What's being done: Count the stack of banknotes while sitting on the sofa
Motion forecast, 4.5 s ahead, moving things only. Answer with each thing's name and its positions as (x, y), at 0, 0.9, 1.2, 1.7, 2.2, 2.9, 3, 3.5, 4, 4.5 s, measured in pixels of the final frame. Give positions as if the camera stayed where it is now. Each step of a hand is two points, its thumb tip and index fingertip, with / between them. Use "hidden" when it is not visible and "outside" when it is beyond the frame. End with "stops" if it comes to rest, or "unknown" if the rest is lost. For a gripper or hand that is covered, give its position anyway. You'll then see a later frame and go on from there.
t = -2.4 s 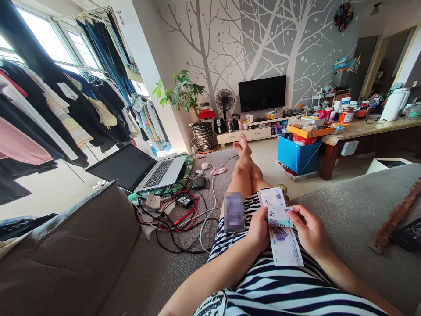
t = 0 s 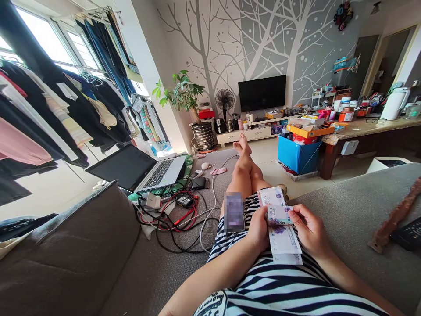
stack of banknotes: (280, 224) (273, 210) (277, 218) (280, 220) stops
right hand: (288, 212)/(287, 220) (275, 224)/(281, 201) (278, 218)/(278, 201) (283, 202)/(290, 212) (287, 209)/(286, 213) (288, 212)/(285, 220) (288, 212)/(285, 220) (287, 213)/(285, 221) (287, 212)/(285, 221) (288, 207)/(292, 219)

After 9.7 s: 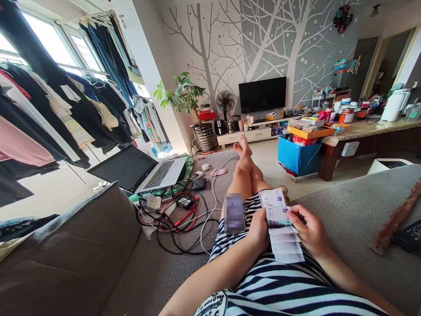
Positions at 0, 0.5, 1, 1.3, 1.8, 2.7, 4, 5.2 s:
right hand: (287, 213)/(286, 219) (287, 212)/(286, 220) (291, 210)/(289, 222) (288, 207)/(291, 216) (288, 211)/(292, 222) (290, 211)/(287, 219) (287, 209)/(293, 221) (290, 212)/(292, 225)

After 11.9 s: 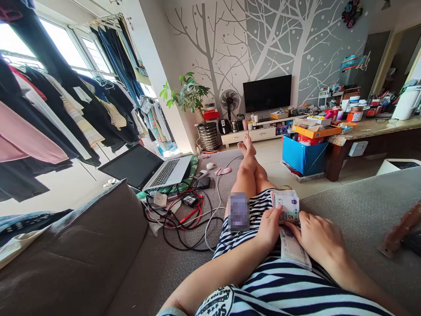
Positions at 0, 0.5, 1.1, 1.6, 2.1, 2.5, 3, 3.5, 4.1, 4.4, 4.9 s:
right hand: (290, 221)/(299, 224) (289, 210)/(300, 219) (292, 210)/(298, 221) (293, 211)/(291, 216) (294, 211)/(293, 221) (294, 212)/(293, 222) (294, 212)/(293, 222) (295, 212)/(293, 223) (298, 210)/(293, 224) (295, 208)/(299, 221) (292, 209)/(296, 219)

